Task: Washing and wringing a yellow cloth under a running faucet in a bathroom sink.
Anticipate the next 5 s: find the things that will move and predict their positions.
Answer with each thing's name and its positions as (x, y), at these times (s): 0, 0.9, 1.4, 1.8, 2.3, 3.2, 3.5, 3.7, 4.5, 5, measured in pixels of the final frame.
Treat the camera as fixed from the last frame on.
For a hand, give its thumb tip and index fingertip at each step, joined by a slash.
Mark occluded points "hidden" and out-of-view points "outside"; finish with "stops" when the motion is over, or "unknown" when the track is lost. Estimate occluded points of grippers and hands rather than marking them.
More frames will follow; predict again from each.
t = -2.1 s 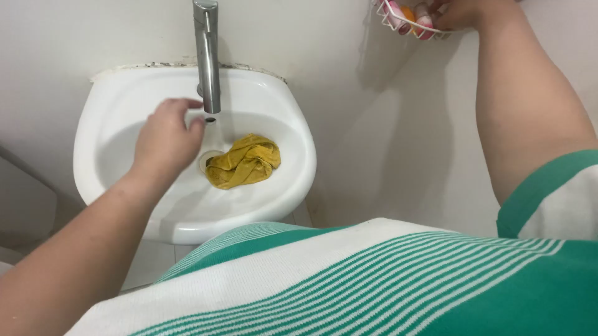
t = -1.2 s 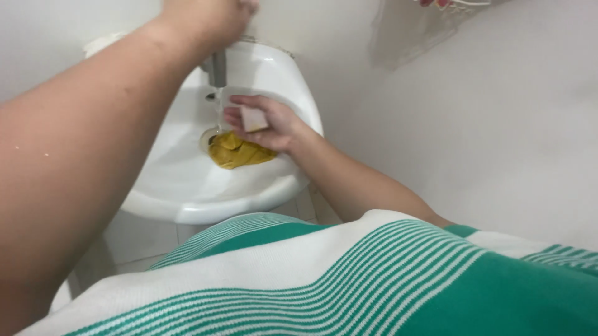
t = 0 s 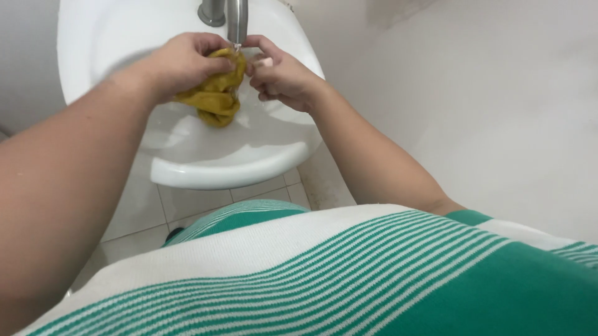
yellow cloth: (217, 90) (213, 111) (202, 102) (182, 75) (194, 83) (194, 70) (190, 70) (170, 67) (179, 62) (182, 69)
small white soap bar: (264, 63) (253, 88) (283, 69) (267, 66) (246, 62) (246, 75) (258, 77) (283, 67) (221, 87) (259, 87)
left hand: (231, 61)/(233, 57) (231, 111)/(224, 80) (190, 51)/(199, 56) (160, 22)/(176, 31) (196, 32)/(176, 29) (172, 7)/(182, 15) (153, 11)/(180, 20) outside/(162, 10) (122, 14)/(169, 18) (126, 28)/(162, 33)
right hand: (247, 75)/(242, 56) (240, 108)/(238, 102) (264, 58)/(261, 50) (240, 56)/(243, 61) (216, 68)/(219, 57) (223, 88)/(224, 81) (233, 88)/(241, 82) (263, 71)/(271, 65) (197, 94)/(208, 92) (238, 66)/(239, 70)

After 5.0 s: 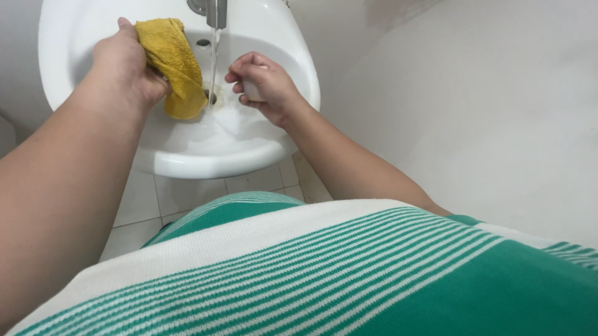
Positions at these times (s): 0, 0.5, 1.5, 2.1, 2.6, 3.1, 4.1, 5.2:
yellow cloth: (176, 65) (183, 68) hidden (180, 75) (176, 73) (142, 67) (193, 102) (202, 73)
small white soap bar: (253, 87) (240, 66) (261, 52) (241, 91) (268, 62) (301, 16) (196, 46) (228, 25)
right hand: (233, 65)/(233, 69) (212, 67)/(217, 67) (239, 48)/(240, 53) (214, 74)/(211, 73) (244, 25)/(243, 32) outside (177, 40)/(184, 35) (213, 41)/(209, 29)

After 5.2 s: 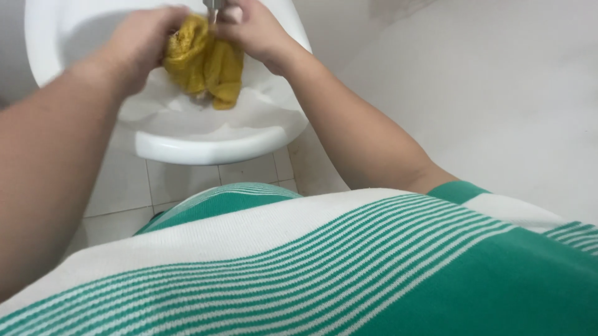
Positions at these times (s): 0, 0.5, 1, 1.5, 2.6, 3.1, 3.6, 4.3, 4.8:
yellow cloth: (204, 61) (210, 71) (174, 21) (201, 39) (207, 61) (197, 52) (198, 56) (198, 57) (233, 48)
small white soap bar: (232, 14) (245, 35) hidden hidden hidden hidden (264, 33) hidden hidden
left hand: (191, 22)/(194, 26) (220, 48)/(230, 63) (189, 15)/(226, 26) (208, 40)/(231, 45) (192, 34)/(215, 44) (186, 24)/(213, 33) (177, 15)/(205, 24) (185, 9)/(219, 23) (214, 12)/(241, 30)
right hand: (216, 30)/(213, 16) (227, 22)/(227, 24) (200, 19)/(195, 18) (222, 38)/(204, 40) (220, 38)/(205, 42) (225, 36)/(217, 39) (253, 26)/(250, 23) outside (246, 25)/(221, 33)

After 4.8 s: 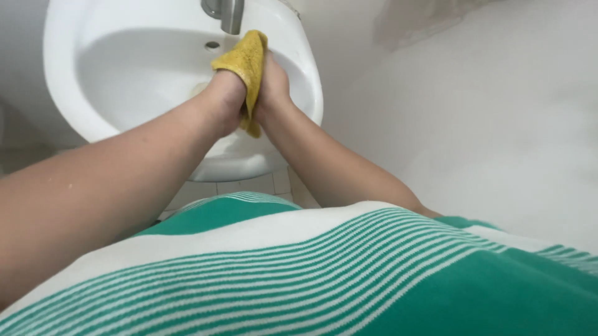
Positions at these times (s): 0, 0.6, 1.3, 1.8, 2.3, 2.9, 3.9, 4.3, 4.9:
yellow cloth: (246, 67) (178, 47) (209, 86) (213, 90) (204, 87) (190, 84) (221, 87) (211, 60) (205, 72)
left hand: (231, 35)/(255, 51) (192, 32)/(222, 47) (195, 100)/(197, 71) (199, 91)/(201, 64) (220, 88)/(219, 67) (249, 92)/(244, 67) (215, 82)/(211, 66) (196, 88)/(191, 72) (215, 72)/(206, 53)
right hand: (259, 46)/(235, 52) (209, 35)/(199, 55) (216, 42)/(228, 41) (234, 42)/(235, 39) (215, 42)/(210, 35) (221, 54)/(215, 38) (255, 41)/(238, 47) (237, 35)/(216, 34) (260, 55)/(259, 50)

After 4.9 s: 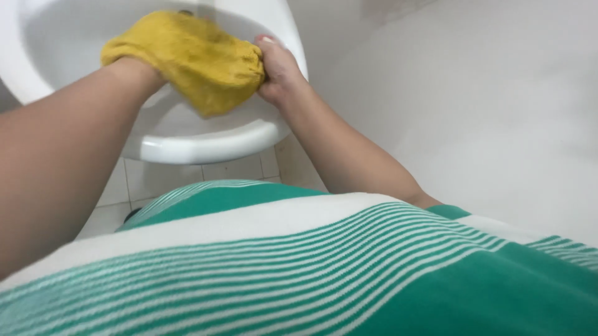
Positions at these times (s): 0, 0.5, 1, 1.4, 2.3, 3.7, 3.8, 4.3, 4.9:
yellow cloth: (192, 61) (178, 49) (203, 80) (202, 82) (190, 75) (233, 94) (213, 99) (207, 96) (201, 77)
left hand: (202, 62)/(192, 41) (211, 49)/(197, 25) (192, 35)/(210, 10) (236, 68)/(233, 66) (205, 26)/(238, 34) (226, 32)/(226, 38) (214, 30)/(211, 29) (207, 35)/(207, 35) (189, 25)/(201, 26)
right hand: (250, 42)/(248, 38) (264, 40)/(270, 35) (211, 21)/(208, 9) (209, 40)/(207, 24) (196, 23)/(187, 20) (239, 33)/(214, 40) (227, 36)/(205, 42) (222, 29)/(197, 45) (201, 47)/(193, 53)

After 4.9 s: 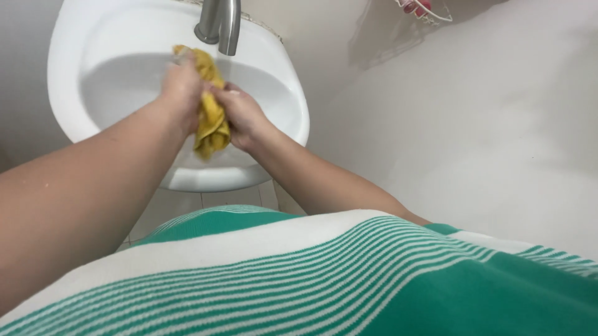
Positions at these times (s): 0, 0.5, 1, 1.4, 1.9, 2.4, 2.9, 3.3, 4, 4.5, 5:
yellow cloth: (209, 105) (205, 87) (220, 100) (219, 92) (223, 72) (242, 88) (198, 57) (206, 76) (211, 107) (214, 95) (204, 89)
left hand: (201, 60)/(211, 61) (197, 64)/(195, 73) (196, 58)/(216, 64) (221, 67)/(240, 76) (218, 65)/(239, 75) (216, 62)/(240, 70) (193, 55)/(200, 64) (196, 54)/(196, 52) (175, 48)/(194, 69) (171, 50)/(180, 67) (197, 70)/(205, 39)
right hand: (211, 79)/(203, 84) (213, 71)/(204, 89) (240, 73)/(242, 77) (223, 51)/(213, 55) (227, 67)/(207, 71) (254, 79)/(230, 74) (217, 53)/(200, 77) (219, 66)/(194, 67) (223, 67)/(204, 80) (257, 73)/(260, 86) (228, 90)/(222, 69)

